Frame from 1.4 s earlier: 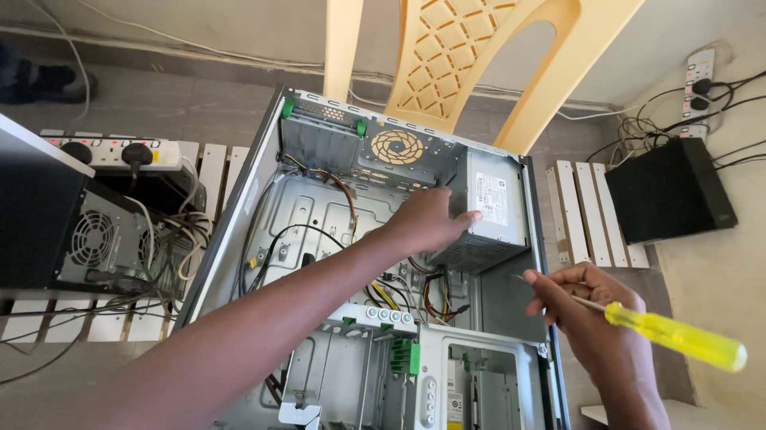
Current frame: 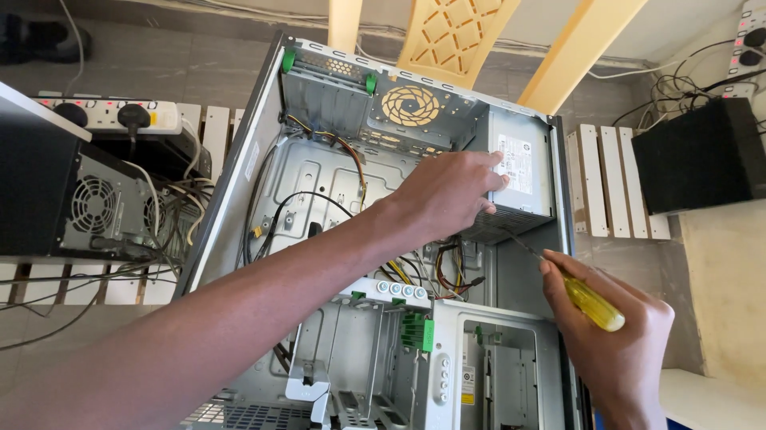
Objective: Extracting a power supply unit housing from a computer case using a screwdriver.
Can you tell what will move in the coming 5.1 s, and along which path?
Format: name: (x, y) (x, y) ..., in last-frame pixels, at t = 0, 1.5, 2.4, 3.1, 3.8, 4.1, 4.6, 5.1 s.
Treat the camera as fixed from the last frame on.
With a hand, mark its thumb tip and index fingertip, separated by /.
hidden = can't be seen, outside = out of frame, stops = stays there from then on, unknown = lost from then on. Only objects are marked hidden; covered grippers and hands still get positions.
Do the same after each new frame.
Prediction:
grey metal power supply unit: (512, 177) (512, 177) (502, 171) (509, 171) (519, 174) (515, 192) (541, 197) (538, 196)
yellow-handled screwdriver: (574, 288) (604, 244) (561, 269) (579, 248) (556, 282) (562, 296) (576, 325) (615, 345)
left hand: (476, 199)/(503, 186) (479, 147)/(448, 169) (456, 182)/(446, 190) (462, 188)/(454, 158) (482, 150)/(479, 159) (536, 250)/(552, 118) (515, 251)/(578, 130) (523, 251)/(568, 132)
right hand: (550, 269)/(548, 254) (567, 223)/(565, 222) (530, 253)/(530, 238) (546, 232)/(539, 232) (523, 258)/(520, 250) (520, 271)/(508, 262) (552, 300)/(544, 290) (588, 323)/(561, 314)

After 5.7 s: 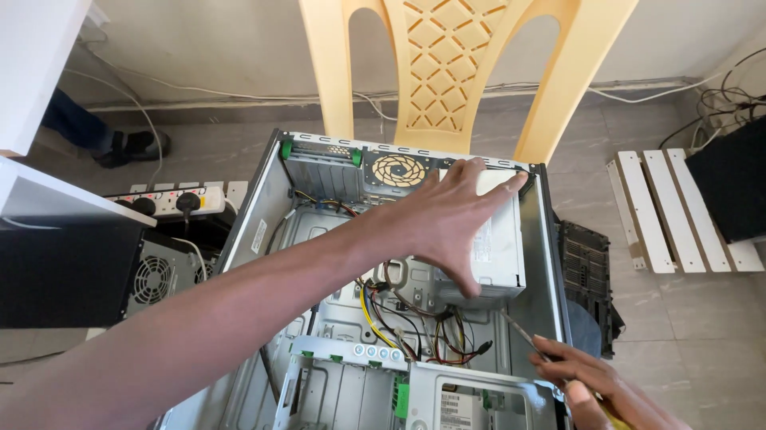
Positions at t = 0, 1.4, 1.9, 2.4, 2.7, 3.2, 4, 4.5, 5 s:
grey metal power supply unit: (485, 241) (433, 238) (429, 238) (425, 238) (437, 238) (448, 244) (454, 243) (441, 208) (429, 232)
yellow-handled screwdriver: (592, 400) (505, 224) (506, 249) (503, 249) (514, 236) (577, 306) (585, 343) (523, 320) (528, 280)
left hand: (473, 307)/(521, 172) (406, 314)/(425, 174) (366, 301)/(406, 168) (374, 298)/(411, 175) (382, 299)/(416, 179) (437, 303)/(469, 181) (428, 312)/(480, 191) (468, 264)/(488, 237) (439, 268)/(463, 236)
right hand: (567, 386)/(533, 359) (484, 233)/(483, 223) (472, 237)/(476, 226) (486, 237)/(484, 226) (498, 236)/(484, 227) (552, 302)/(539, 239) (544, 310)/(543, 264) (484, 309)/(482, 257) (467, 286)/(508, 284)

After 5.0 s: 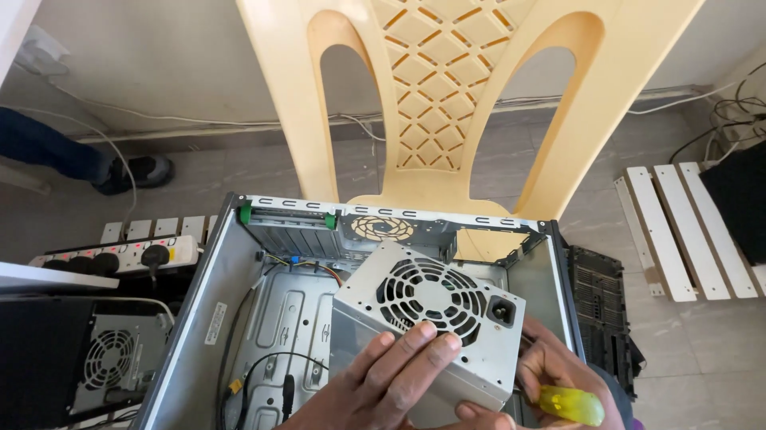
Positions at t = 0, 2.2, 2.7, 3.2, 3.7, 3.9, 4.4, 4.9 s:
grey metal power supply unit: (429, 340) (449, 414) (430, 388) (412, 360) (400, 359) (405, 357) (415, 369) (420, 380)
yellow-handled screwdriver: (560, 403) hidden hidden outside (536, 352) (533, 343) (513, 339) (528, 353)
left hand: (444, 421)/(475, 373) (370, 358)/(382, 350) outside/(371, 301) outside/(359, 274) (342, 268)/(352, 260) (356, 284)/(369, 293) (397, 296)/(404, 305) (407, 285)/(402, 303)
right hand: (480, 405)/(534, 405) (560, 405)/(554, 407) (554, 429)/(515, 379) outside/(526, 348) (473, 317)/(519, 356) (478, 301)/(494, 326) (488, 302)/(493, 320) (509, 327)/(504, 322)

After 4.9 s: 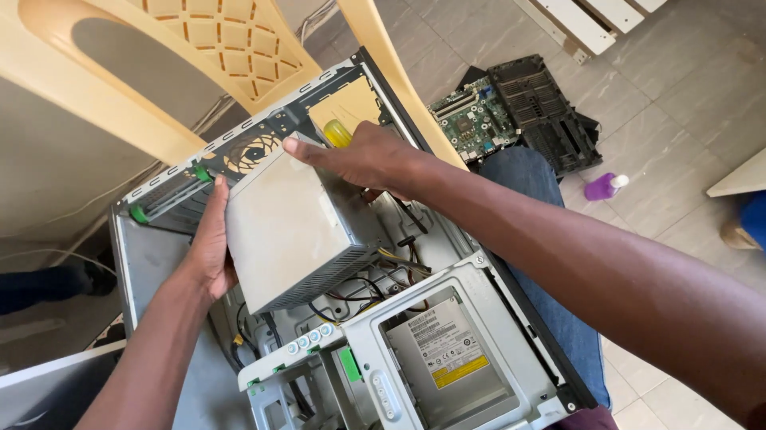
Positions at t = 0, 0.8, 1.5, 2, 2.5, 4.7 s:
grey metal power supply unit: (299, 229) (297, 225) (269, 224) (287, 212) (312, 201) (336, 215)
yellow-handled screwdriver: (357, 155) (356, 164) (377, 126) (363, 117) (655, 135) (514, 202)
left hand: (227, 166)/(270, 189) (230, 171)/(269, 189) (65, 211)/(191, 188) (196, 179)/(255, 206) (233, 175)/(274, 168) (282, 195)/(286, 196)
right hand: (286, 137)/(349, 149) (295, 151)/(345, 154) (289, 126)/(293, 128) (279, 119)/(294, 137) outside/(665, 85) (519, 239)/(517, 241)

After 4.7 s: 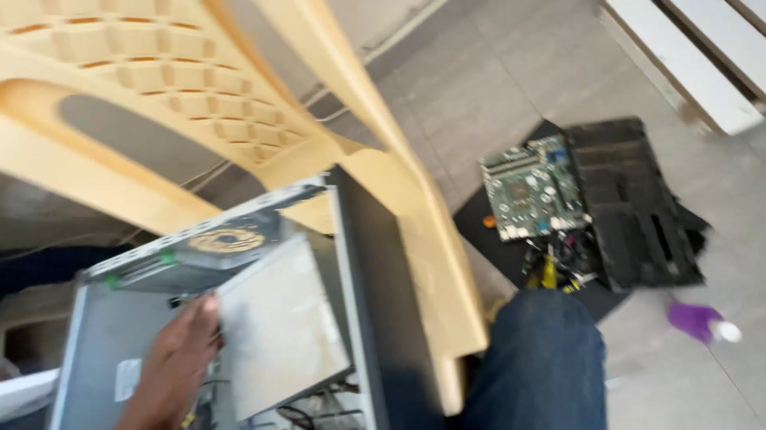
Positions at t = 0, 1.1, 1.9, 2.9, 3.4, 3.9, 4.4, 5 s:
grey metal power supply unit: (285, 325) (240, 325) (174, 368) (198, 359) (201, 359) (187, 372) (208, 366) (215, 357)
left hand: (209, 306)/(228, 292) (165, 337)/(216, 275) (121, 425)/(147, 282) (153, 407)/(162, 272) (162, 409)/(169, 275) (129, 418)/(160, 281) (166, 414)/(170, 271) (189, 409)/(170, 271)
right hand: (547, 318)/(544, 317) outside outside outside outside outside outside outside

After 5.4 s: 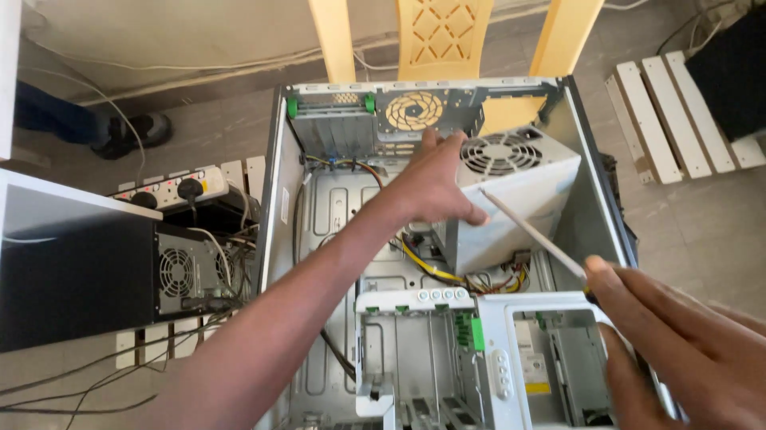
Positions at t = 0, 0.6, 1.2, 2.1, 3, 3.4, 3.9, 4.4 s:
long screwdriver with black and yellow handle: (589, 282) (600, 322) (609, 338) (616, 303) (599, 291) (590, 308) (610, 291) (598, 300)
left hand: (490, 231)/(460, 139) (502, 232)/(468, 148) (505, 231)/(482, 141) (502, 227)/(477, 136) (507, 225)/(491, 137) (512, 220)/(511, 138) (511, 223)/(525, 142) (511, 219)/(525, 141)
right hand: (610, 339)/(596, 275) (653, 355)/(591, 307) (623, 367)/(593, 323) (660, 350)/(654, 300) (619, 337)/(605, 289) (637, 337)/(641, 275) (619, 337)/(613, 274) (630, 343)/(588, 317)

